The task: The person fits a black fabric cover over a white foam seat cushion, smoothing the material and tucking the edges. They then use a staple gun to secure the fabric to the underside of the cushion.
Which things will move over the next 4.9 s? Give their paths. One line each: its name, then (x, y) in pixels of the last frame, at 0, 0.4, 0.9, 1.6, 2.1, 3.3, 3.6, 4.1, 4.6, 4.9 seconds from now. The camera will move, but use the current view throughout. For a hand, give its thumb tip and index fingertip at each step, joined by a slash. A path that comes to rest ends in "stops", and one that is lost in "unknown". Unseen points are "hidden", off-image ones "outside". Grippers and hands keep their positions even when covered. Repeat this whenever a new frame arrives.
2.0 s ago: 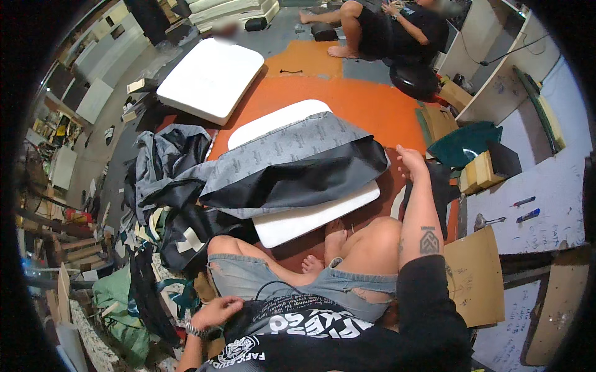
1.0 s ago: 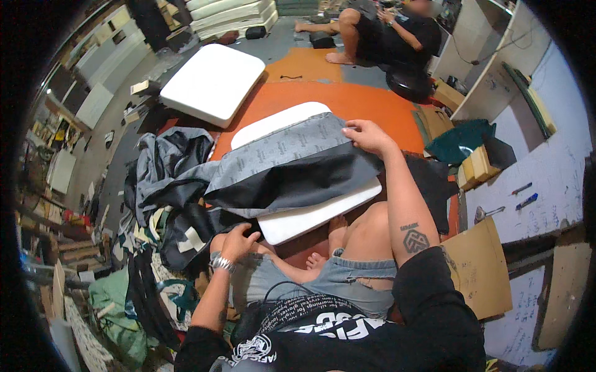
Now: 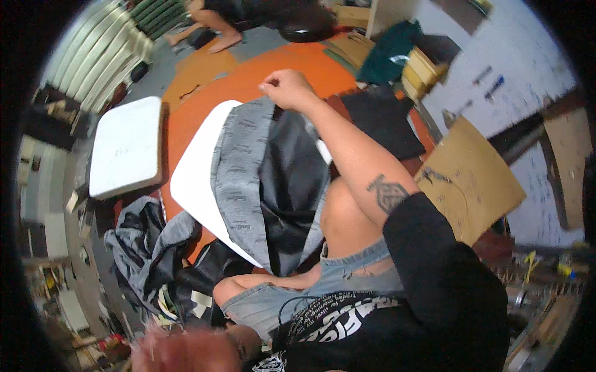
black fabric cover with grey backing: (270, 181) (274, 182) (276, 180) (268, 175) (243, 146) (259, 195) (262, 193) (269, 190) (272, 188) (266, 186)
metal scissors: hidden hidden hidden hidden hidden (381, 193) (381, 193) (379, 186) (377, 220) hidden
left hand: outside/(137, 362) outside outside (238, 215)/(228, 218) (231, 247)/(240, 255) (195, 211)/(199, 219) (199, 221)/(197, 218) (233, 234)/(234, 233) (245, 236)/(241, 237) (244, 230)/(247, 234)
right hand: (261, 88)/(266, 86) (279, 102)/(284, 98) (295, 77)/(300, 77) (289, 142)/(302, 133) (293, 75)/(293, 71) (394, 180)/(400, 171) (364, 222)/(371, 203) (371, 201)/(385, 199) (371, 190)/(375, 187) (284, 124)/(289, 112)

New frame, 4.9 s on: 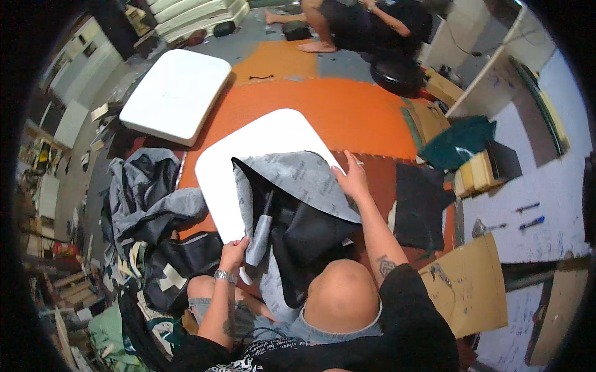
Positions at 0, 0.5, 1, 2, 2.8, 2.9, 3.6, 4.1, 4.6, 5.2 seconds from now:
black fabric cover with grey backing: (291, 214) (283, 227) (257, 170) (271, 182) (273, 192) (273, 191) (280, 202) (279, 199) (278, 198) (272, 197)
white foam seat cushion: (268, 172) (268, 172) (268, 172) (268, 172) (268, 172) (268, 172) (268, 172) (268, 172) (278, 202) (274, 203)
left hand: (247, 239)/(248, 244) (183, 224)/(182, 215) (143, 150)/(135, 146) (230, 240)/(229, 240) (231, 260)/(237, 270) (233, 260)/(237, 271) (253, 278)/(250, 286) (253, 273)/(245, 283) (204, 159)/(200, 175) (199, 170)/(202, 178)
right hand: (336, 165)/(346, 155) (403, 186)/(400, 173) (336, 60)/(345, 47) (333, 191)/(331, 188) (346, 214)/(356, 211) (347, 212)/(355, 211) (361, 210)/(364, 213) (358, 209)/(363, 200) (289, 138)/(305, 119) (299, 123)/(307, 121)

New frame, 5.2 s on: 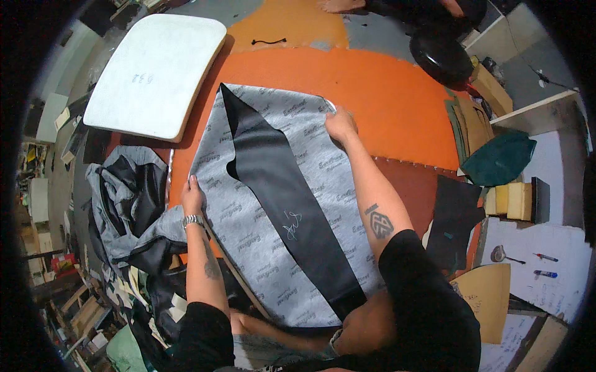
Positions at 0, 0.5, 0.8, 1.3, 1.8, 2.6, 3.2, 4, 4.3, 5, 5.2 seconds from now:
black fabric cover with grey backing: (289, 209) (274, 223) (278, 367) outside outside outside outside outside outside outside outside
white foam seat cushion: (289, 209) (274, 226) (218, 352) outside outside outside outside outside outside outside outside
left hand: (192, 174)/(196, 181) (151, 224)/(158, 215) (146, 310)/(140, 290) (115, 347)/(113, 336) outside outside outside outside outside outside outside
right hand: (325, 112)/(335, 108) (377, 108)/(388, 109) unknown

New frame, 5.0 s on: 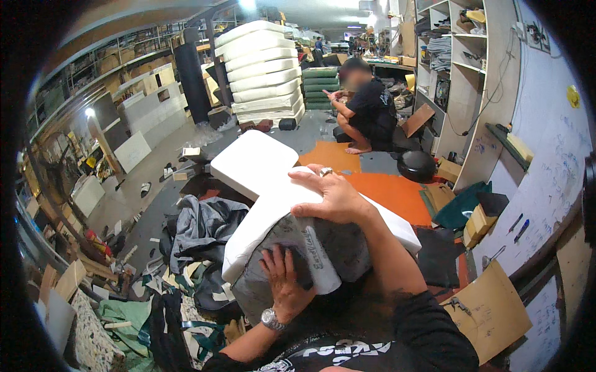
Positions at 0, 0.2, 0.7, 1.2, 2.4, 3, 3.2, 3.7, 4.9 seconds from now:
black fabric cover with grey backing: (312, 260) (309, 261) (313, 261) (318, 261) (312, 258) (324, 243) (323, 238) (306, 241) (316, 235)
white foam seat cushion: (303, 214) (306, 214) (312, 214) (338, 216) (335, 216) (324, 250) (323, 245) (314, 245) (341, 231)
left hand: (315, 276)/(290, 252) (292, 265)/(265, 244) (294, 252)/(276, 231) (258, 232)/(258, 220) (268, 214)/(269, 201) (282, 193)/(281, 193) (280, 183)/(279, 186) (264, 175)/(264, 179) (270, 158)/(277, 158)
right hand: (293, 214)/(293, 175) (292, 213)/(292, 174) (291, 207)/(291, 173) (287, 195)/(284, 172) (330, 241)/(331, 235) (342, 177)/(337, 169) (338, 172)/(336, 167) (321, 167)/(323, 170) (407, 248)/(411, 244)

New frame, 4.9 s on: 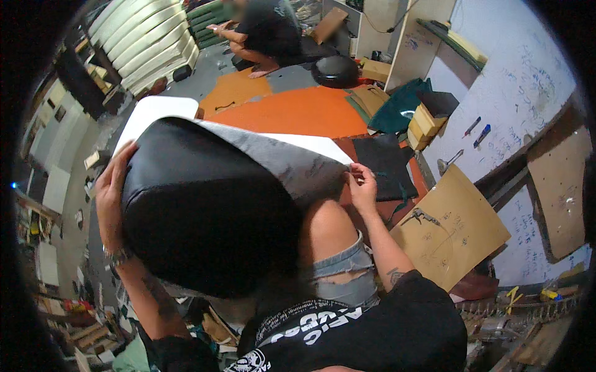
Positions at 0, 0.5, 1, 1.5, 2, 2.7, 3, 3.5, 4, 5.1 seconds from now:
black fabric cover with grey backing: (223, 209) (223, 199) (225, 203) (221, 205) (221, 198) (237, 178) (240, 180) (241, 182) (256, 196) (250, 170)
white foam seat cushion: (251, 191) (254, 175) (243, 179) (231, 190) (221, 198) (237, 178) (221, 189) (212, 197) (222, 193) (255, 170)
left hand: (120, 156)/(135, 143) (138, 222)/(136, 196) (169, 232)/(136, 178) (150, 257)/(126, 202) (141, 206)/(141, 183) (160, 153)/(167, 138) (168, 238)/(152, 237) (196, 247)/(184, 249) (198, 249)/(195, 245) (157, 250)/(164, 264)
right hand: (346, 174)/(350, 167) (343, 153)/(338, 154) (351, 145)/(343, 156) (349, 141)/(345, 155) (379, 131)/(427, 75) (200, 96)/(203, 72) (225, 93)/(221, 84) (228, 93)/(221, 86) (228, 159)/(218, 151) (306, 153)/(340, 112)

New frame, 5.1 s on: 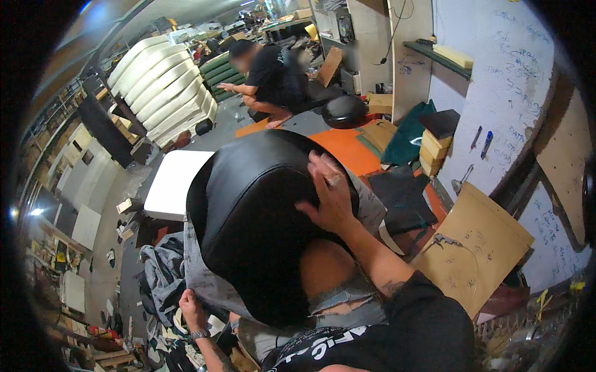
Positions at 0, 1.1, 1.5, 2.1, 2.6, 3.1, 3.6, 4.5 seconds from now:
black fabric cover with grey backing: (265, 219) (265, 209) (319, 189) (301, 205) (297, 215) (294, 221) (301, 220) (298, 199)
white foam seat cushion: (270, 219) (247, 212) (290, 185) (271, 187) (256, 204) (259, 202) (265, 203) (269, 189)
left hand: (188, 288)/(194, 301) (218, 267)/(214, 262) (261, 223)/(256, 223) (256, 207)/(252, 204) (268, 216)/(262, 214) (264, 212)/(262, 210) (248, 205)/(256, 199) (287, 211)/(257, 199)
right hand: (306, 201)/(329, 161) (293, 95)/(295, 109) (379, 110)/(368, 116) (274, 184)/(252, 173) (269, 190)/(257, 194) (263, 196)/(245, 179) (252, 201)/(242, 175) (244, 191)/(238, 167)

